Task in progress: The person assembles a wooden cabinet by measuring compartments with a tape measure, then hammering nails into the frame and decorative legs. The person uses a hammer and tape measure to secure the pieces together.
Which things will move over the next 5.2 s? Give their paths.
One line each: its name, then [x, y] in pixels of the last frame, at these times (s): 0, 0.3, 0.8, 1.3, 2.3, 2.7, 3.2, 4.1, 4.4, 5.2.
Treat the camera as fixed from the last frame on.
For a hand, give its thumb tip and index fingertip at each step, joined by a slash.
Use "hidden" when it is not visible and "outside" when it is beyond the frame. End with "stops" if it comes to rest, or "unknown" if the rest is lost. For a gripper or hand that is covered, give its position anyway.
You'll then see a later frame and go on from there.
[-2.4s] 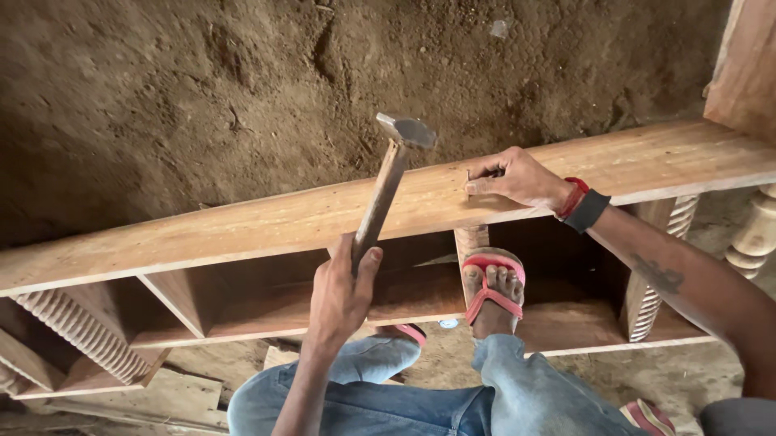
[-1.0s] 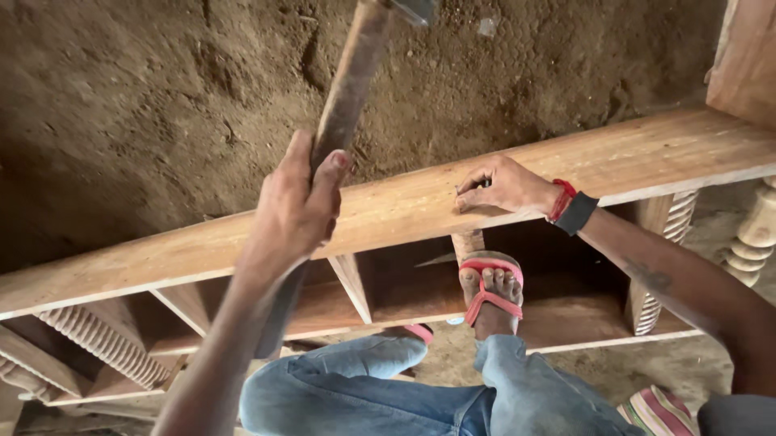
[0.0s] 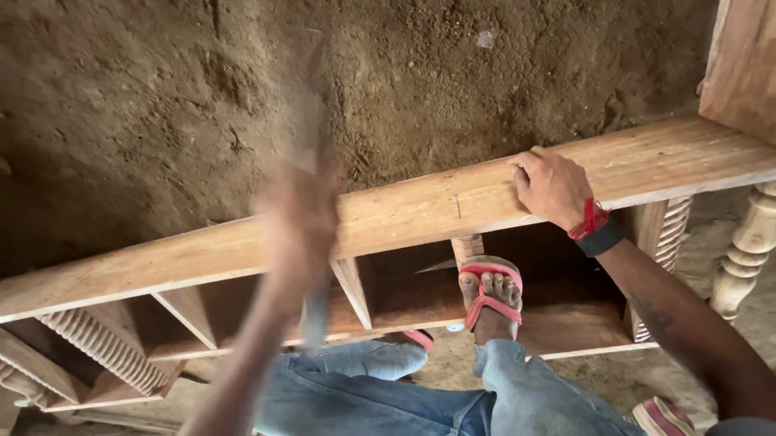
hammer with wooden handle: [309, 163] [204, 123] [83, 114] [33, 128] [101, 148] [335, 238] [334, 247] [84, 133] [232, 110] [312, 185]
left hand: [333, 163]/[334, 142] [233, 137]/[251, 119] [208, 161]/[213, 164] [185, 176]/[172, 142] [204, 204]/[198, 165] [325, 271]/[327, 253] [334, 273]/[338, 244] [282, 179]/[268, 150] [232, 194]/[213, 140] [353, 201]/[340, 181]
right hand: [519, 173]/[518, 168] [519, 171]/[516, 163] [524, 169]/[521, 159] [528, 166]/[523, 153] [543, 149]/[538, 137] [545, 145]/[543, 130] [546, 139]/[546, 123] [557, 144]/[560, 125] stops

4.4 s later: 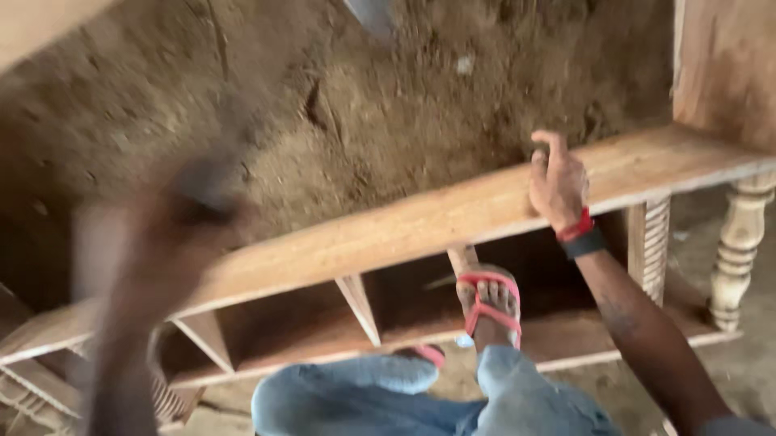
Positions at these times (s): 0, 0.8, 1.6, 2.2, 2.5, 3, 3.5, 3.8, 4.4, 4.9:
hammer with wooden handle: [230, 145] [305, 207] [368, 271] [115, 142] [345, 218] [312, 206] [338, 242] [317, 263] [363, 357] [391, 380]
left hand: [233, 219]/[215, 172] [343, 219]/[330, 201] [358, 299]/[353, 278] [176, 117]/[79, 103] [338, 242]/[333, 223] [327, 234]/[316, 212] [347, 265]/[344, 242] [340, 275]/[319, 265] [377, 380]/[370, 376] [407, 392]/[406, 391]
right hand: [539, 150]/[539, 132] [537, 153]/[537, 136] [532, 156]/[531, 140] [518, 160]/[525, 153] [516, 160]/[524, 149] [516, 161]/[525, 149] [512, 169]/[515, 163] [489, 198]/[499, 196] [511, 193]/[508, 189] [509, 192]/[503, 191]

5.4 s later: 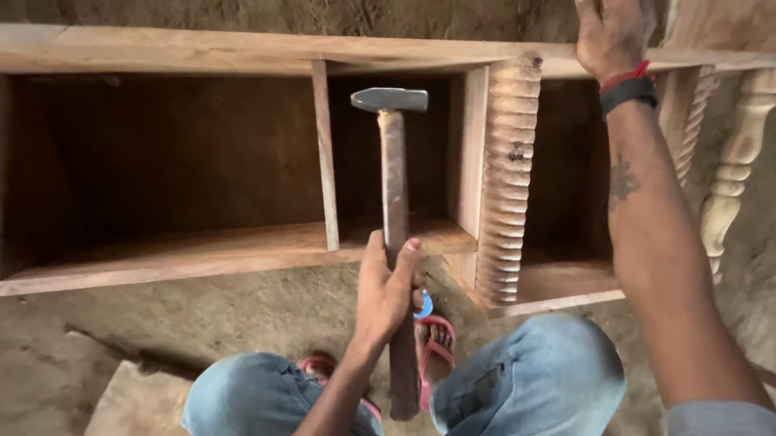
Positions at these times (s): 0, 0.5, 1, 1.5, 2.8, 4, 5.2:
hammer with wooden handle: [396, 236] [427, 280] [438, 285] [349, 364] [481, 266] [500, 265] [457, 269]
small steel nail: hidden hidden [580, 152] [549, 159] hidden hidden hidden
left hand: [414, 245]/[407, 251] [429, 239]/[430, 255] [427, 237]/[431, 250] [364, 378]/[370, 377] [473, 303]/[456, 271] [488, 310]/[470, 277] [449, 317]/[441, 284]
right hand: outside [601, 14]/outside [615, 149]/[599, 142] [549, 158]/[547, 155] [514, 161]/[513, 154] [503, 164]/[508, 155] [470, 214]/[470, 197]

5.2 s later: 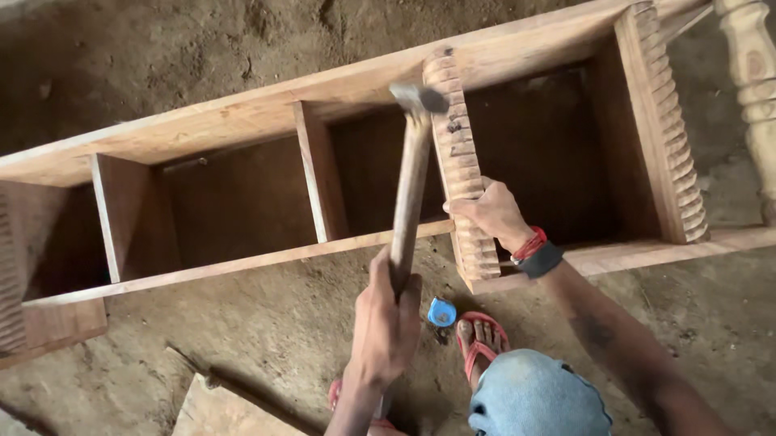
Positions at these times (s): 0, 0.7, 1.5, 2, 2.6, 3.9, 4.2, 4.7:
hammer with wooden handle: [404, 236] [404, 236] [340, 239] [314, 240] [119, 414] [399, 241] [109, 351] [348, 227]
left hand: [405, 285]/[391, 251] [409, 267]/[383, 239] [400, 312]/[388, 306] [375, 285]/[350, 255] [271, 360]/[257, 309] [409, 259]/[395, 252] [285, 321]/[270, 292] [365, 263]/[356, 257]
right hand: [451, 208]/[455, 197] [449, 201]/[458, 189] [447, 201]/[457, 190] [444, 201]/[456, 188] [445, 199]/[457, 185] [448, 198]/[467, 181] stops

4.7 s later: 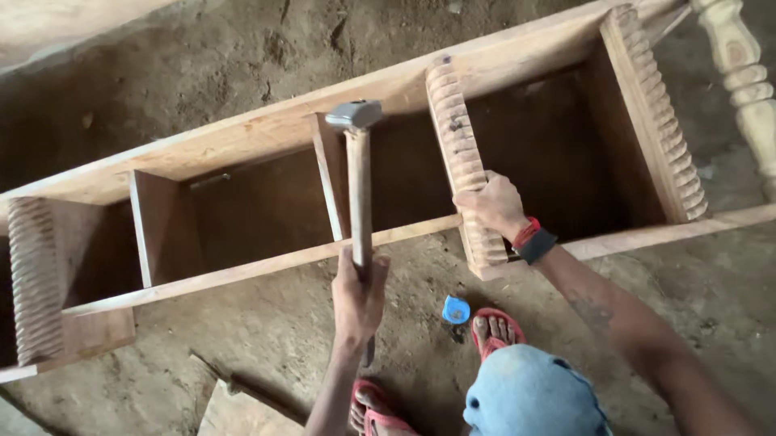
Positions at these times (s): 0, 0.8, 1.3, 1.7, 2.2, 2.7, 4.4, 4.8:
hammer with wooden handle: [361, 230] [434, 241] [281, 297] [376, 237] [371, 230] [370, 213] [439, 237] [309, 350]
left hand: [379, 263]/[370, 259] [449, 266]/[428, 245] [445, 274]/[421, 260] [407, 251]/[397, 246] [413, 260]/[395, 252] [417, 246]/[404, 244] [432, 259]/[428, 254] [399, 278]/[389, 266]
right hand: [457, 196]/[470, 184] [461, 209]/[457, 198] [458, 211]/[458, 202] [457, 213]/[457, 201] [459, 212]/[456, 196] [461, 213]/[458, 201] [470, 207]/[464, 195] [470, 204]/[462, 196]

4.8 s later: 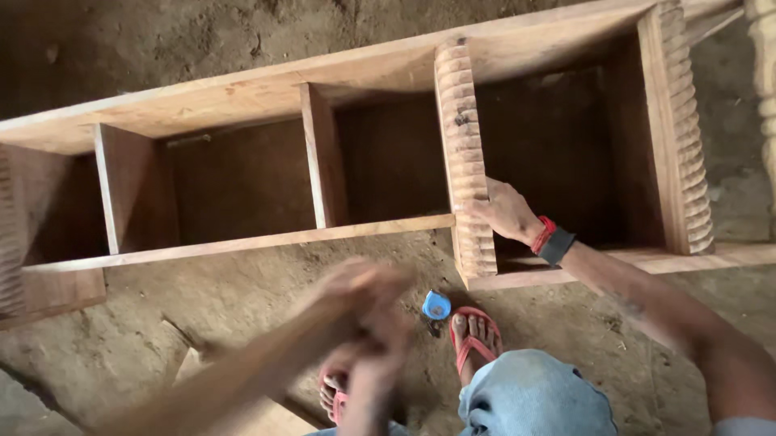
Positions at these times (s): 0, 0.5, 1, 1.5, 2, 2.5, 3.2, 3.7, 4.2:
hammer with wooden handle: [279, 351] [207, 337] [319, 277] [291, 270] [350, 276] [305, 242] [346, 300] [388, 300] [388, 300]
blue tape measure: [436, 305] [436, 305] [436, 305] [436, 305] [436, 305] [436, 305] [436, 305] [436, 305] [380, 306]
left hand: [380, 281]/[372, 268] [349, 275]/[350, 292] [371, 296]/[351, 286] [354, 284]/[342, 271] [397, 274]/[403, 264] [363, 271]/[338, 227] [360, 308]/[323, 308] [399, 295]/[379, 288] [332, 295]/[320, 289]
right hand: [465, 203]/[458, 192] [465, 201]/[459, 189] [472, 143]/[472, 148] [476, 151]/[495, 149] [471, 161]/[509, 122] [451, 156]/[484, 127] [606, 72]/[666, 36] [613, 95]/[633, 90] [611, 93]/[648, 66]

